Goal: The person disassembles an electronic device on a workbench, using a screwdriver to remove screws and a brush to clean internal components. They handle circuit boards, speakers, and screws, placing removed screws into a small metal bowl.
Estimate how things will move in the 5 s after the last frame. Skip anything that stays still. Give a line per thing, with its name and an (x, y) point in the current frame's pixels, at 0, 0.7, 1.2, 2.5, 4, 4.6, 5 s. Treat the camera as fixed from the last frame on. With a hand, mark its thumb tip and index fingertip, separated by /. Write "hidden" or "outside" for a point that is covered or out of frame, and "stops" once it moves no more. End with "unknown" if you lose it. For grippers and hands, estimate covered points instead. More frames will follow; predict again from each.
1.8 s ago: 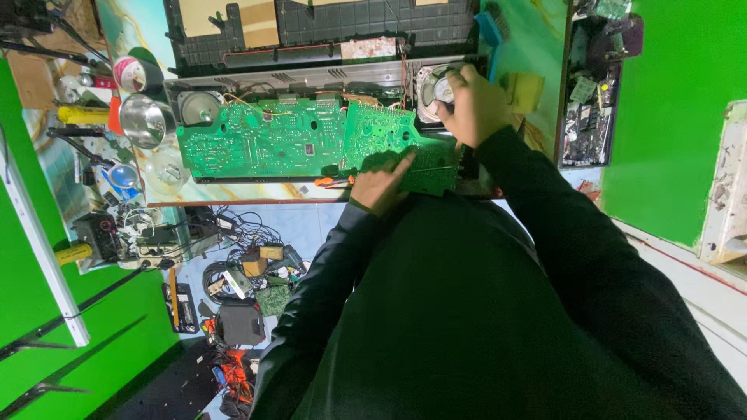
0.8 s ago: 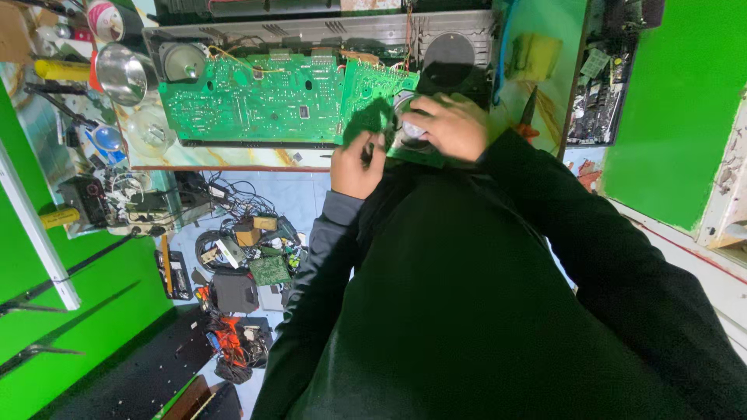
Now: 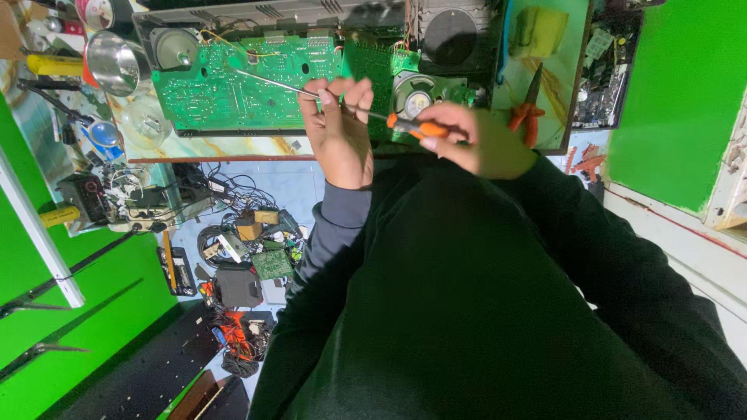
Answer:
long orange-handled screwdriver: (383, 118) (368, 104) (409, 120) hidden hidden hidden hidden
blue cleaning brush: (504, 41) (504, 41) (504, 41) (504, 41) outside (451, 117) (419, 101)
left hand: (324, 95)/(324, 82) (335, 109)/(346, 91) (395, 133)/(399, 106) (443, 98)/(439, 105) (463, 28)/outside (433, 122)/(413, 93) (331, 131)/(319, 110)
right hand: (430, 145)/(422, 126) (382, 154)/(379, 124) (391, 152)/(391, 149) (460, 73)/(457, 63) (472, 4)/outside (438, 129)/(437, 97) (397, 116)/(400, 74)

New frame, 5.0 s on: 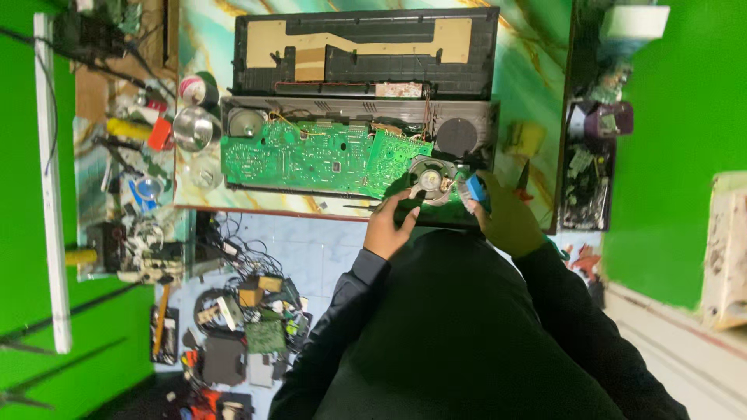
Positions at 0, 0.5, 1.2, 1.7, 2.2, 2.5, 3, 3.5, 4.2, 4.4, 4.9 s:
blue cleaning brush: (477, 192) (458, 197) (485, 170) (481, 172) (479, 155) (481, 154) (478, 150) (473, 152) (479, 155) (477, 158) (470, 162)
left hand: (416, 209)/(409, 191) (433, 194)/(423, 155) (437, 199)/(428, 150) (440, 195)/(431, 148) (403, 168)/(398, 158) (375, 171)/(395, 174) (363, 180)/(400, 187) (369, 178)/(403, 186) (362, 171)/(411, 156) (372, 155)/(425, 139) (377, 158)/(423, 146)
right hand: (473, 206)/(481, 174) (442, 199)/(451, 170) (444, 184)/(437, 166) (447, 185)/(432, 168) (458, 174)/(475, 173) (467, 166)/(473, 162) (452, 147)/(457, 162) (451, 151)/(469, 161) (452, 154)/(451, 154) (452, 156)/(456, 164) (453, 168)/(457, 141)

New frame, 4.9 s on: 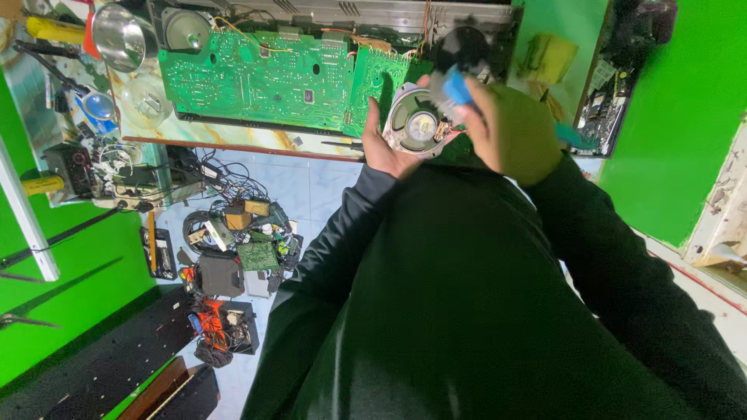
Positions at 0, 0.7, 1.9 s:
small round metal-framed speaker: (418, 121) (425, 137) (431, 139)
left hand: (366, 97)/(423, 80) (391, 101)/(424, 96) (383, 100)/(444, 108)
right hand: (462, 111)/(469, 75) (436, 124)/(447, 94) (443, 106)/(436, 77)

